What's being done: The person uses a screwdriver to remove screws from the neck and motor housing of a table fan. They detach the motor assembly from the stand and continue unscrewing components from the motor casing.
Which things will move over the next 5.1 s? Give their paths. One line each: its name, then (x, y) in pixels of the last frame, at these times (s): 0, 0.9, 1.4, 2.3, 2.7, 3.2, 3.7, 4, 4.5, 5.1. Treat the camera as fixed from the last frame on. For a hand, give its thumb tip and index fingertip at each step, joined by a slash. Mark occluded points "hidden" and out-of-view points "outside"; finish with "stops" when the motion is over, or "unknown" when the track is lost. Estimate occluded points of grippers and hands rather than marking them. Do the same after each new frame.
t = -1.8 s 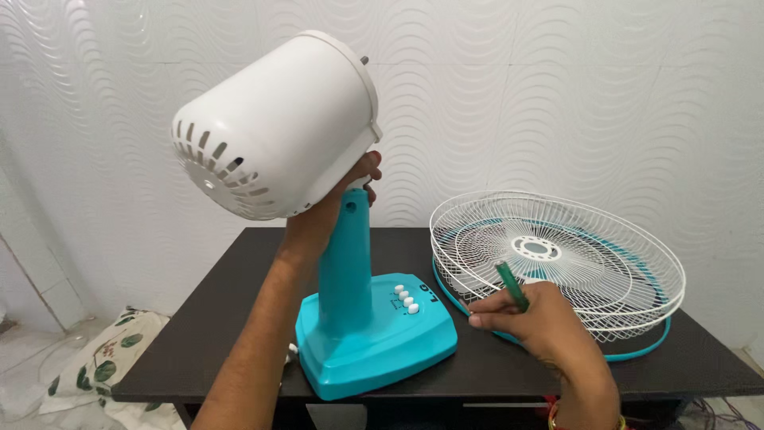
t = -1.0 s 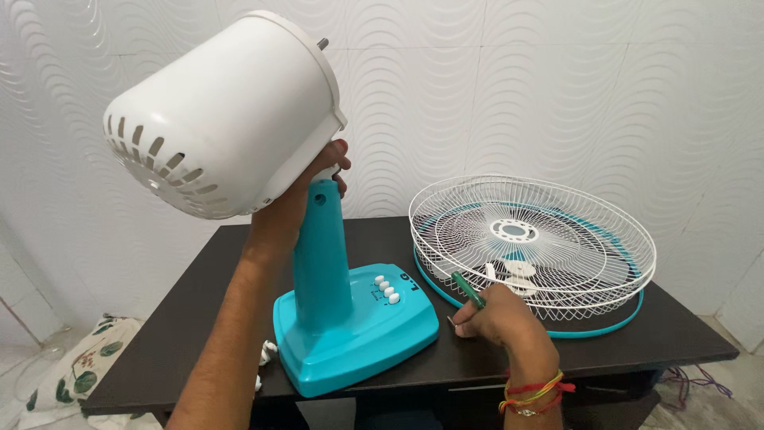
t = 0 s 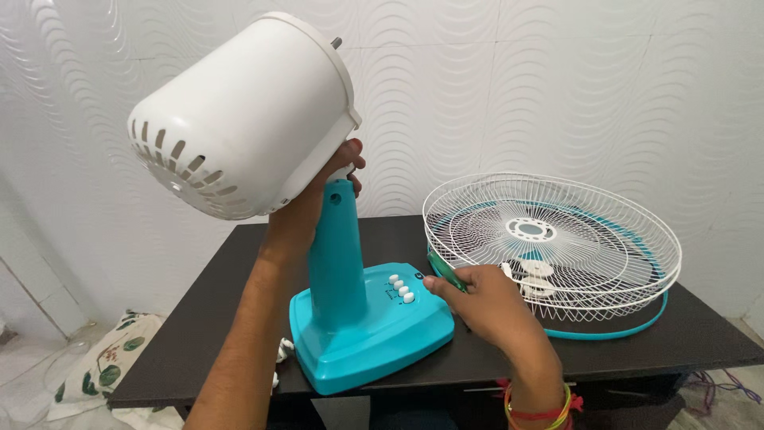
white fan motor housing: (245, 119) (233, 131) (236, 127) (232, 142) (229, 144) (225, 148) (219, 158) (217, 158) (183, 154) (130, 163)
green screwdriver: (448, 272) (406, 259) (422, 105) (357, 187) (366, 186) (360, 186) stops
left hand: (357, 151)/(353, 156) (346, 147)/(348, 151) (341, 150)/(348, 156) (337, 155)/(344, 150) (334, 151)/(337, 145) (334, 148)/(345, 160) (329, 147)/(338, 152) (323, 145)/(335, 150) (298, 132)/(311, 137) (258, 132)/(271, 139)
right hand: (426, 283)/(451, 313) (383, 262)/(396, 292) (348, 128)/(374, 106) (330, 206)/(324, 195) (362, 189)/(336, 198) (357, 190)/(328, 199) (351, 193)/(330, 189) (350, 191)/(330, 196) (346, 190)/(325, 192) (344, 190)/(330, 196)

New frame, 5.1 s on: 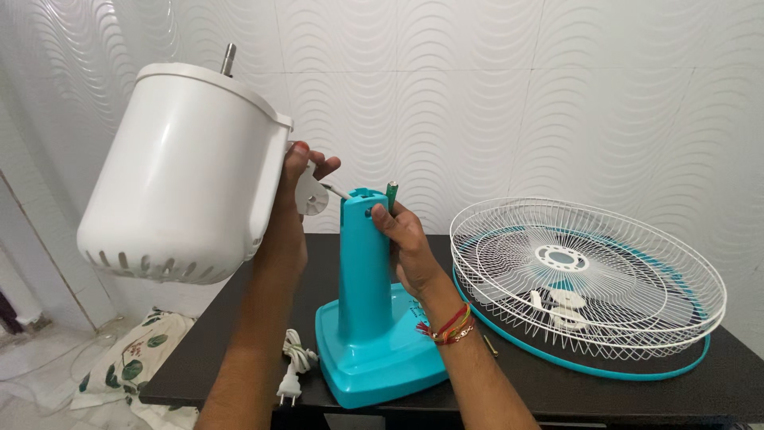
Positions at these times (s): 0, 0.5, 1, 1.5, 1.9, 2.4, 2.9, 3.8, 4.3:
white fan motor housing: (183, 173) (145, 207) (184, 234) (210, 238) (241, 238) (274, 240) (285, 254) (283, 259) (277, 264)
turquoise fan stand: (370, 312) (367, 312) (365, 307) (362, 307) (356, 305) (354, 301) (352, 296) (350, 281) (350, 276)
green screwdriver: (392, 198) (390, 199) (391, 196) (391, 196) (386, 194) (383, 188) (378, 184) (370, 169) (368, 165)
left hand: (300, 149)/(311, 154) (263, 188)/(273, 189) (279, 214)/(284, 214) (294, 219)/(293, 220) (304, 218)/(302, 221) (322, 223)/(327, 223) (327, 224)/(339, 229) (322, 225)/(336, 230) (319, 223)/(324, 236)
right hand: (377, 207)/(361, 211) (377, 208)/(361, 215) (378, 203)/(364, 213) (376, 203)/(363, 214) (368, 203)/(355, 211) (363, 191)/(351, 202) (359, 186)/(346, 202) (352, 167)/(344, 193) (351, 161)/(347, 190)

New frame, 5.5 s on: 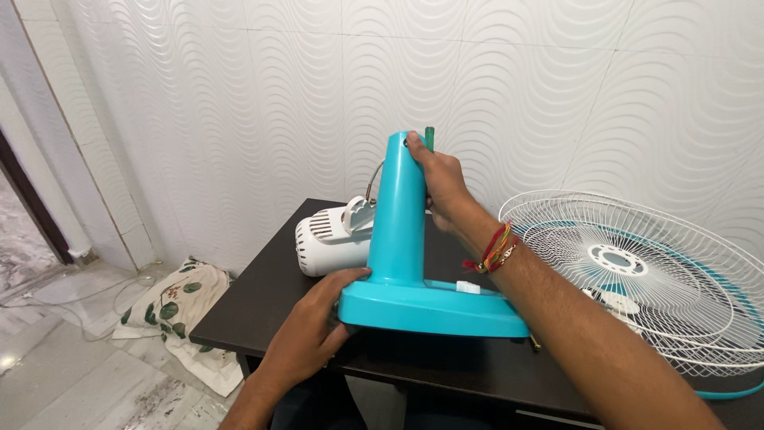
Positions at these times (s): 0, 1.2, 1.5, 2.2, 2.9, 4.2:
white fan motor housing: (333, 240) (333, 240) (333, 240) (336, 246) (341, 248) (359, 266)
turquoise fan stand: (401, 256) (400, 262) (401, 261) (401, 261) (400, 263) (344, 325)
green screwdriver: (430, 141) (429, 141) (430, 141) (428, 141) (429, 144) (435, 229)
bundled white power cord with plug: (338, 318) (338, 318) (338, 318) (338, 318) (338, 318) (255, 395)
left hand: (362, 325)/(369, 268) (281, 232)/(273, 257) (330, 255)/(276, 217) (382, 244)/(359, 222) (373, 243)/(366, 190) (231, 347)/(266, 343)
right hand: (412, 134)/(410, 168) (409, 135)/(408, 168) (409, 137)/(408, 170) (411, 139)/(406, 168) (412, 134)/(407, 166) (414, 207)/(410, 245)

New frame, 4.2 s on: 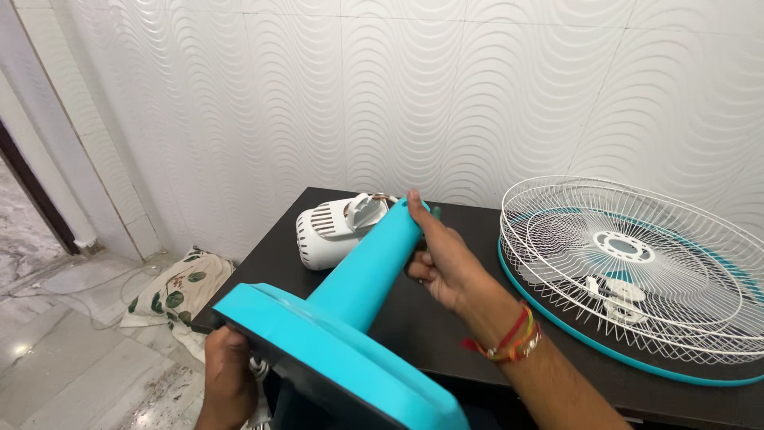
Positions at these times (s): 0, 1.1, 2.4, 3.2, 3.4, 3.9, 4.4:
white fan motor housing: (334, 234) (334, 234) (334, 234) (334, 234) (368, 255) (377, 248) (430, 248)
turquoise fan stand: (346, 311) (360, 352) (333, 374) (291, 358) (254, 342) (192, 330) (161, 297)
green screwdriver: (436, 213) hidden (509, 277) (457, 231) (424, 235) (434, 251) (445, 268)
left hand: (234, 334)/(270, 330) (259, 372)/(288, 359) (222, 362)/(250, 363) (199, 305)/(226, 326) (182, 278)/(216, 296) (172, 235)/(220, 244) (162, 221)/(202, 219)
right hand: (414, 191)/(410, 229) (435, 279)/(428, 281) (499, 294)/(509, 281) (446, 246)/(445, 223) (415, 245)/(409, 221) (431, 258)/(436, 250) (438, 274)/(452, 293)

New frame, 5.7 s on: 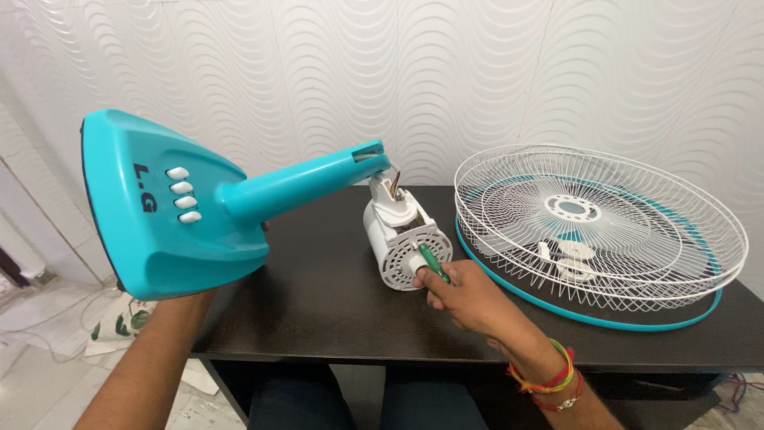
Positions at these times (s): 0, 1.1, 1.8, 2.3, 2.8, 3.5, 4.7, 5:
white fan motor housing: (406, 242) (412, 258) (414, 243) (412, 243) (415, 243) (412, 244) (417, 279) (419, 279)
turquoise fan stand: (227, 205) (230, 204) (239, 212) (278, 224) (306, 222) (305, 215) (306, 184) (308, 183)
green screwdriver: (433, 264) (447, 239) (442, 162) (437, 164) (441, 159) (437, 160) (435, 179) (436, 182)
left hand: (185, 189)/(182, 189) (207, 189)/(181, 190) (196, 201)/(204, 201) (225, 188)/(258, 189) (237, 172)/(260, 182) (347, 260)/(263, 220) (275, 214)/(248, 200) (276, 217)/(228, 194)
right hand: (420, 273)/(420, 294) (437, 262)/(452, 267) (418, 182)/(423, 195) (419, 175)/(414, 185) (423, 169)/(416, 185) (420, 169)/(412, 182) (418, 192)/(407, 206) (420, 193)/(409, 209)

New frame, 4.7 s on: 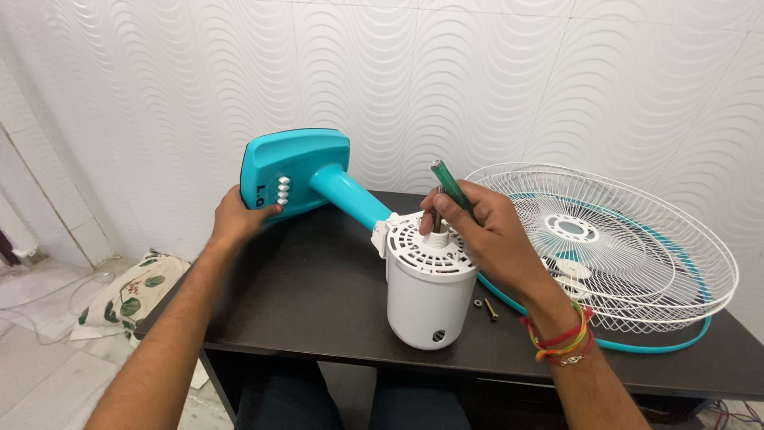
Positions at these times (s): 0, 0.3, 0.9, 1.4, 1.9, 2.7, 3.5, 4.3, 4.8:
white fan motor housing: (430, 287) (431, 287) (425, 289) (412, 297) (414, 299) stops
turquoise fan stand: (315, 183) (317, 183) (320, 184) (318, 185) (321, 185) (321, 185) (308, 157) (309, 159) (321, 177)
green screwdriver: (452, 190) (452, 192) (451, 190) (431, 201) (434, 182) (454, 219) (463, 221) (469, 218) (442, 221)
bundled white power cord with plug: hidden hidden hidden hidden hidden hidden (345, 112) (353, 121) (371, 193)
left hand: (282, 210)/(256, 194) (283, 214)/(237, 187) (284, 218)/(242, 184) (277, 223)/(230, 180) (419, 277)/(393, 170) (301, 180)/(301, 190) (328, 164)/(349, 164) (336, 165)/(351, 185) (353, 191)/(348, 210)
right hand: (435, 201)/(422, 214) (437, 202)/(424, 217) (435, 198)/(422, 215) (413, 209)/(398, 221) (434, 191)/(412, 197) (435, 219)/(429, 212) (448, 224)/(441, 218) (455, 221)/(445, 219) (422, 224)/(419, 215)

